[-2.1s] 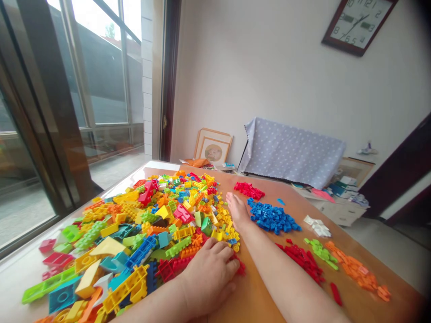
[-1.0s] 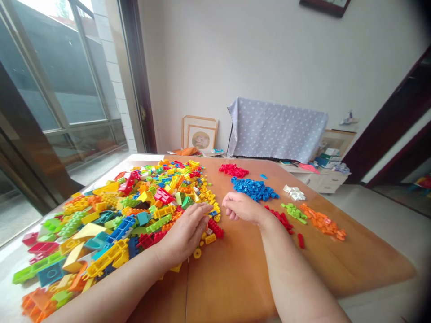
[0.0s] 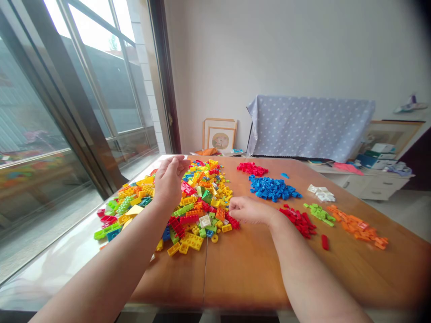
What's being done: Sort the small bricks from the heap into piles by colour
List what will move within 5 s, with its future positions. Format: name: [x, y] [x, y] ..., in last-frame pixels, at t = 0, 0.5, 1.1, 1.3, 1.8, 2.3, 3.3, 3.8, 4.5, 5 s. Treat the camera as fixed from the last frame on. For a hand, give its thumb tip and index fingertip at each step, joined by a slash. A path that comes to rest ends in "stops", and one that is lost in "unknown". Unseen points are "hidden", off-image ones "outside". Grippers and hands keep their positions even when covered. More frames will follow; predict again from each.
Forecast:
left hand: [179, 159]/[183, 158] [158, 193]/[163, 195] [139, 273]/[137, 274] [141, 271]/[142, 273] [127, 199]/[122, 183] [117, 266]/[116, 239] [125, 180]/[135, 180] [97, 189]/[111, 195] [115, 191]/[118, 199] [149, 182]/[150, 182]
right hand: [233, 215]/[232, 216] [230, 210]/[232, 211] [224, 198]/[225, 201] [223, 203]/[224, 207] [229, 201]/[228, 203] [225, 205]/[225, 206] [223, 206]/[223, 207] [222, 209]/[223, 209] [221, 209]/[222, 211] [220, 208]/[220, 214]

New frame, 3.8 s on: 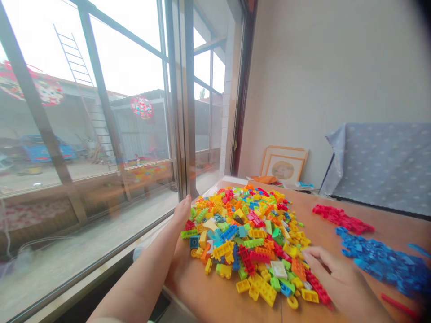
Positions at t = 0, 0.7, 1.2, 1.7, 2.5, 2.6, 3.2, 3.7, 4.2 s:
white square brick: [279, 269] [279, 269] [279, 269] [279, 269] [283, 248] [283, 246] [290, 245] stops
left hand: [190, 195]/[194, 201] [198, 199]/[198, 205] [226, 200]/[225, 199] [263, 247]/[270, 233] [272, 239]/[269, 233] [274, 252]/[273, 234] [266, 237]/[270, 234] [261, 246]/[270, 235] [257, 236]/[268, 228]
right hand: [306, 260]/[304, 259] [305, 260]/[303, 263] [304, 258]/[301, 265] [302, 261]/[298, 259] [290, 250]/[294, 256] [293, 248]/[297, 256] [306, 249]/[302, 249] [290, 253]/[284, 248] [262, 254]/[258, 252]

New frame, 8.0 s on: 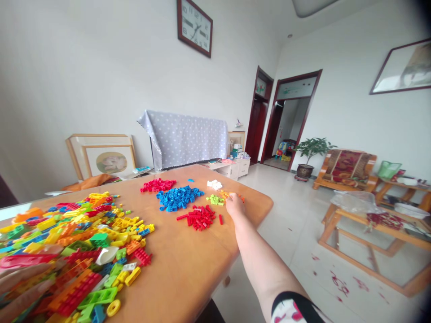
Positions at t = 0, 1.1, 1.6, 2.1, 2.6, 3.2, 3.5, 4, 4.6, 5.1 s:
small lime green brick: hidden hidden hidden hidden hidden hidden hidden hidden [64, 277] [138, 205]
right hand: [230, 198]/[229, 195] [229, 198]/[229, 196] [204, 201]/[205, 200] [135, 265]/[131, 269] [104, 302]/[97, 311] outside outside [42, 321]/outside [61, 279]/[72, 278] [135, 207]/[137, 202]

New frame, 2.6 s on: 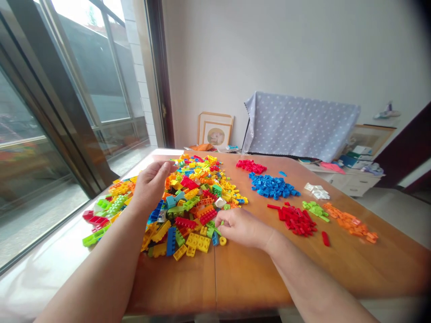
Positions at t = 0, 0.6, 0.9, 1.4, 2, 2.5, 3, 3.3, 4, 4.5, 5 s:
small lime green brick: hidden hidden hidden hidden [208, 199] [246, 174] hidden hidden hidden [233, 167] [220, 175]
left hand: [171, 165]/[175, 164] [183, 172]/[185, 174] [180, 171]/[182, 174] [181, 171]/[182, 176] [186, 177]/[186, 182] [188, 179]/[187, 183] stops
right hand: [223, 229]/[219, 231] [195, 217]/[189, 220] [195, 216]/[191, 220] [195, 215]/[192, 218] [208, 199]/[210, 202] [245, 174]/[245, 171] [232, 189]/[232, 189] [229, 193]/[232, 193] [231, 177]/[230, 176] [228, 165]/[229, 169] [218, 178]/[218, 176]

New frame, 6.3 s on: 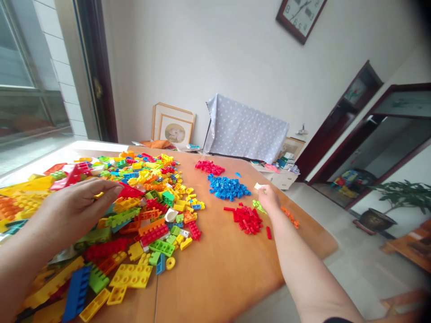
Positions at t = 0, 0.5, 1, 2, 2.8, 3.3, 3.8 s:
left hand: [121, 195]/[119, 192] [121, 195]/[118, 193] [119, 195]/[117, 192] [112, 187]/[112, 186] [78, 157]/[84, 156] [50, 158]/[59, 159] [55, 174]/[61, 178]
right hand: [260, 189]/[260, 191] [259, 200]/[258, 202] [267, 194]/[263, 194] [254, 210]/[250, 206] [236, 207]/[238, 206] [231, 212]/[231, 216] unknown

